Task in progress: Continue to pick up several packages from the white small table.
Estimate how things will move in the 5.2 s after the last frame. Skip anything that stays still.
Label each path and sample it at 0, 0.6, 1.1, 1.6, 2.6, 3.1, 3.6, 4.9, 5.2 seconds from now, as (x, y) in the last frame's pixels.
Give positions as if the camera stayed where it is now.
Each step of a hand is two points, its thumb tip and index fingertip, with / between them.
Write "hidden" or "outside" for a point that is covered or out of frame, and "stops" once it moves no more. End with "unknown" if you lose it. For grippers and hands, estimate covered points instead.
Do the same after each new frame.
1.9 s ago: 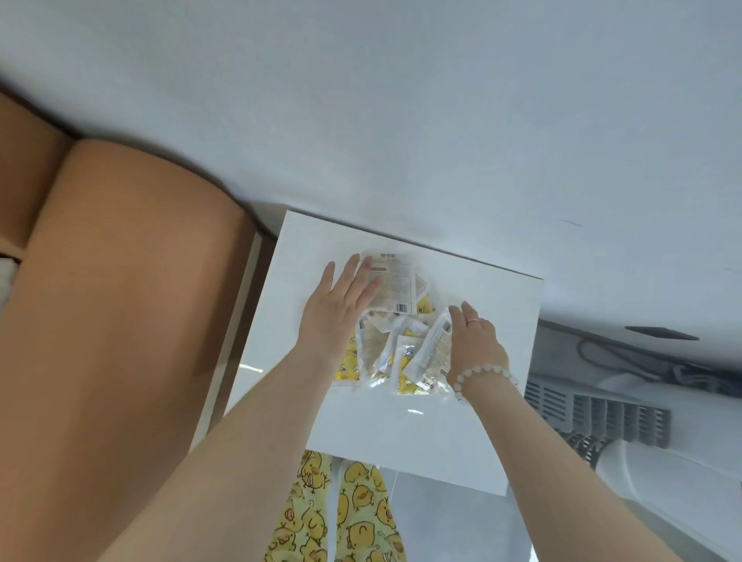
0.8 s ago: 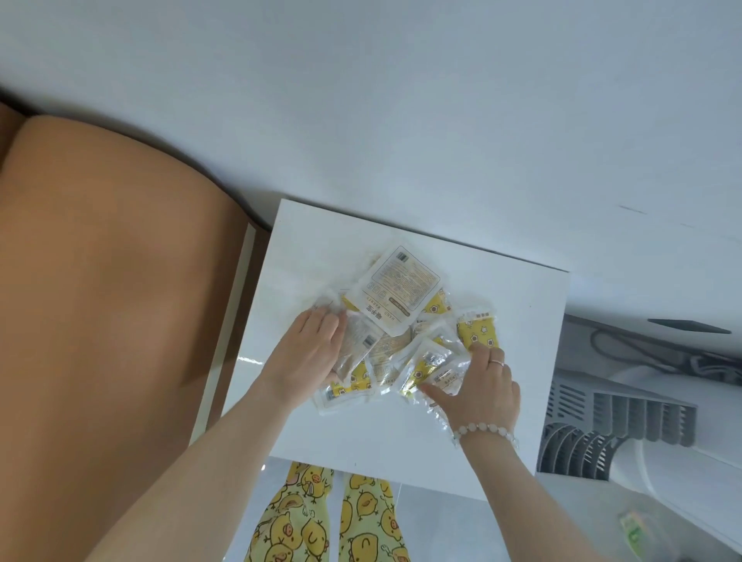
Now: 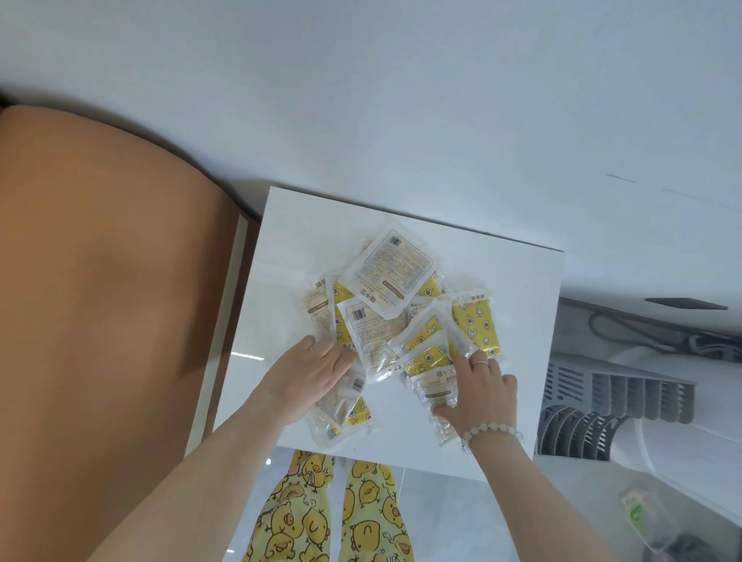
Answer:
bunch of clear snack packets: (342, 400) (341, 405) (347, 381) (508, 435) outside hidden hidden hidden hidden
bunch of beige-label snack packets: (438, 392) (429, 395) (466, 437) (578, 503) outside outside hidden hidden hidden
left hand: (296, 410)/(333, 358) (323, 390)/(327, 372) (373, 379)/(331, 384) (559, 468)/(528, 433) outside unknown
right hand: (431, 404)/(455, 362) (423, 392)/(443, 377) (446, 419)/(463, 418) (575, 462)/(578, 463) outside unknown

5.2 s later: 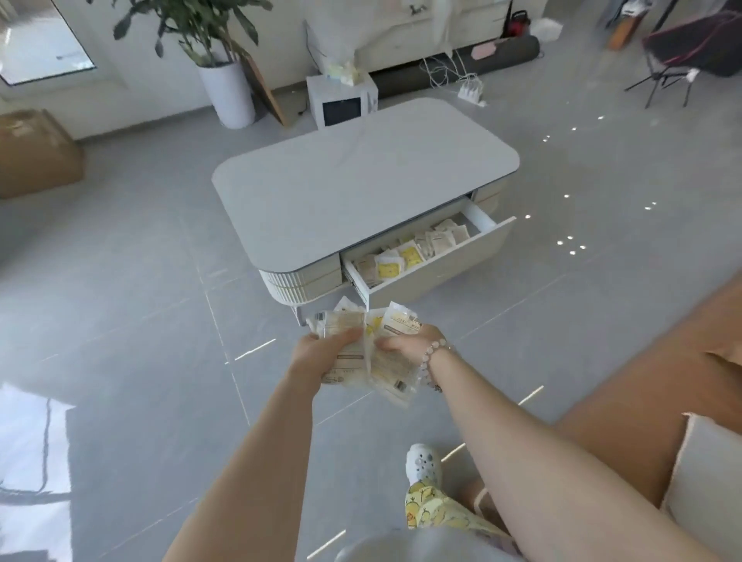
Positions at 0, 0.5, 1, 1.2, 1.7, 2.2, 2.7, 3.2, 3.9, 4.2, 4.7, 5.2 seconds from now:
bunch of clear snack packets: (342, 344) (427, 276) (441, 240) (445, 215) (432, 183) (452, 173) (473, 184) (457, 216) (448, 240) (448, 236) (449, 231) (450, 218)
bunch of beige-label snack packets: (394, 353) (475, 277) (485, 243) (486, 219) (466, 188) (483, 175) (498, 182) (474, 213) (462, 234) (461, 232) (462, 229) (468, 202)
left hand: (362, 329)/(349, 337) (441, 268)/(425, 277) (454, 236)/(436, 245) (462, 212)/(446, 223) (448, 184)/(438, 190) (465, 173)/(454, 183) (481, 181)/(470, 192) (457, 218)/(453, 221) (449, 236)/(438, 240) (448, 235)/(435, 236) (447, 234)/(431, 227) (439, 187)/(432, 190)
right hand: (373, 342)/(389, 340) (449, 272)/(457, 280) (460, 240)/(467, 252) (466, 219)/(474, 230) (457, 189)/(463, 204) (466, 175)/(474, 194) (481, 185)/(485, 196) (467, 219)/(468, 222) (458, 236)/(461, 235) (458, 236)/(463, 229) (462, 234)/(473, 224) (445, 171)/(444, 173)

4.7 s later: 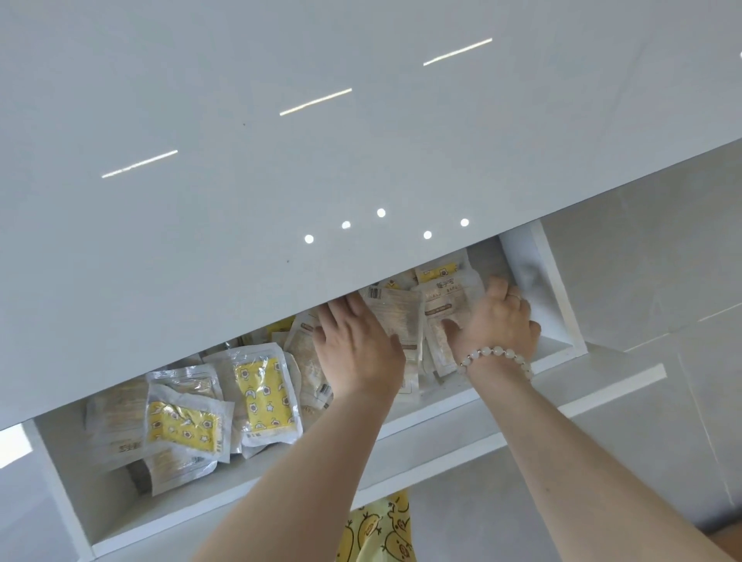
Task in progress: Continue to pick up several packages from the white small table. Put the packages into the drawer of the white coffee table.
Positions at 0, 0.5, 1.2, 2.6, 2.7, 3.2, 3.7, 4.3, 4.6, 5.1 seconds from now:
bunch of clear snack packets: (394, 336) (366, 417) (366, 417) hidden hidden hidden hidden hidden hidden hidden
bunch of beige-label snack packets: (448, 315) (473, 445) (473, 445) hidden hidden hidden hidden hidden hidden hidden
left hand: (391, 326)/(345, 282) (297, 331)/(282, 288) unknown
right hand: (446, 317)/(494, 280) (356, 230)/(366, 201) unknown

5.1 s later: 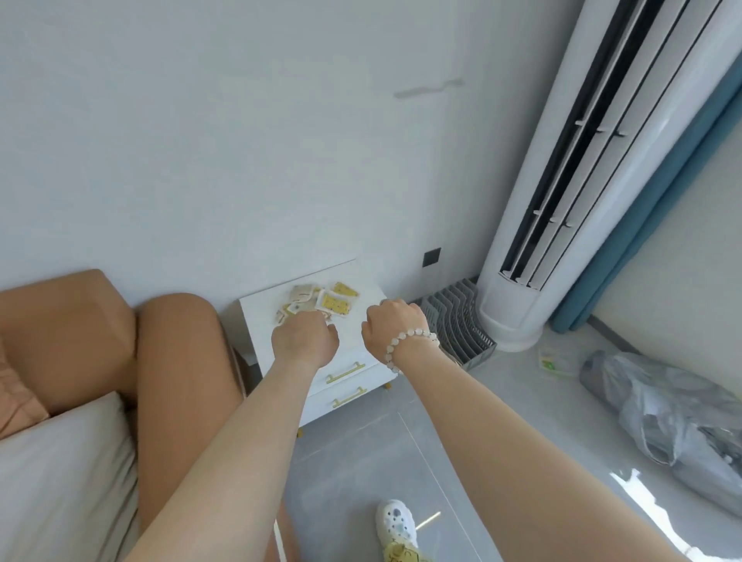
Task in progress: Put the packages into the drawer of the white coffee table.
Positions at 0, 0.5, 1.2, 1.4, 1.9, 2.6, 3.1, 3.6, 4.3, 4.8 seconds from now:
bunch of white-backed snack packets: (304, 294) (304, 294) (304, 294) (304, 294) (304, 294) (305, 301) (310, 312) (320, 323) (318, 318) (305, 274)
bunch of yellow snack packets: (336, 300) (336, 300) (336, 300) (336, 300) (336, 300) (331, 301) (335, 304) (344, 313) (348, 296) (332, 249)
left hand: (325, 317)/(317, 328) (306, 252)/(300, 264) (277, 256)/(274, 264) (279, 261)/(278, 265) (304, 311)/(292, 284) (313, 317)/(304, 289) (311, 310)/(308, 302) (305, 320)/(310, 315) (318, 316)/(307, 312) (305, 265)/(293, 268)
right hand: (368, 312)/(375, 318) (339, 246)/(344, 257) (312, 240)/(317, 247) (329, 243)/(334, 249) (335, 294)/(345, 279) (326, 306)/(343, 286) (329, 307)/(345, 296) (337, 310)/(355, 308) (341, 292)/(356, 295) (321, 242)/(340, 251)

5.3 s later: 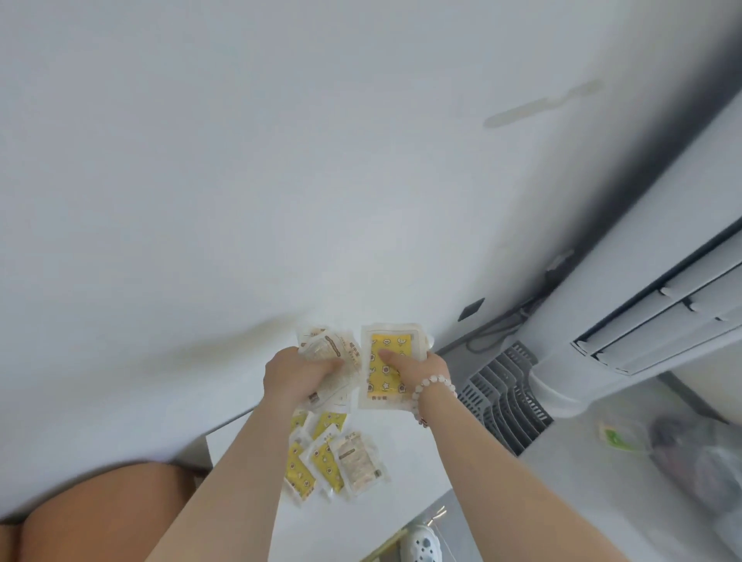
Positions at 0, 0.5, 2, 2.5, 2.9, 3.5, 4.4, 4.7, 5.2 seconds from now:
bunch of white-backed snack packets: (328, 365) (476, 370) hidden hidden hidden hidden hidden hidden hidden
bunch of yellow snack packets: (392, 365) (528, 399) hidden hidden hidden hidden hidden hidden hidden
left hand: (342, 355)/(318, 367) (498, 367)/(469, 362) unknown
right hand: (375, 346)/(399, 354) (522, 376)/(529, 388) unknown

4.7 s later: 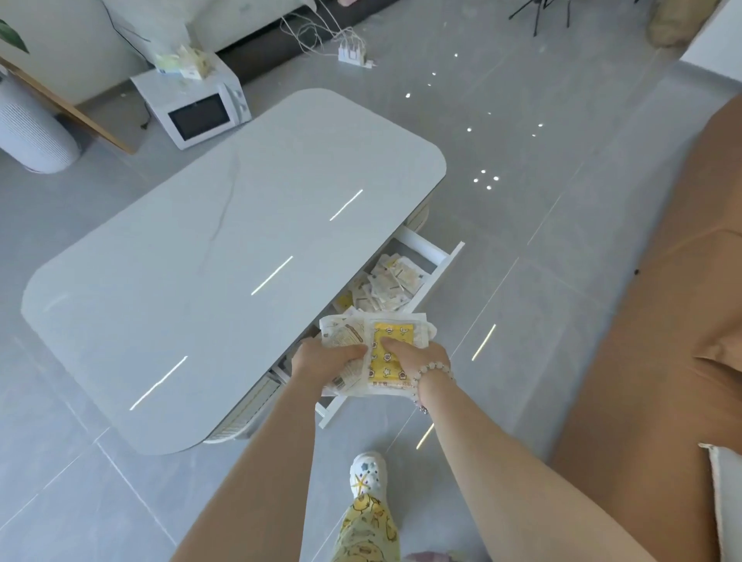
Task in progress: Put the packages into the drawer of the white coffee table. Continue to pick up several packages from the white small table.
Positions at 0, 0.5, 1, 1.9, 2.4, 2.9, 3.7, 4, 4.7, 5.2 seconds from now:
bunch of white-backed snack packets: (344, 351) (346, 364) (335, 341) (335, 341) (332, 337) (329, 317) hidden hidden hidden hidden
bunch of yellow snack packets: (394, 353) (384, 365) (359, 331) (353, 323) (352, 322) (348, 307) hidden hidden hidden hidden
left hand: (365, 343)/(343, 347) (366, 359)/(349, 370) (346, 336)/(339, 347) (345, 337)/(320, 346) (339, 335)/(311, 343) (304, 297)/(295, 292) (7, 379)/(10, 394) outside unknown
right hand: (380, 335)/(396, 349) (373, 349)/(383, 359) (352, 324)/(365, 325) (343, 324)/(360, 315) (348, 320)/(358, 297) (315, 274)/(316, 267) (108, 361)/(124, 350) outside unknown

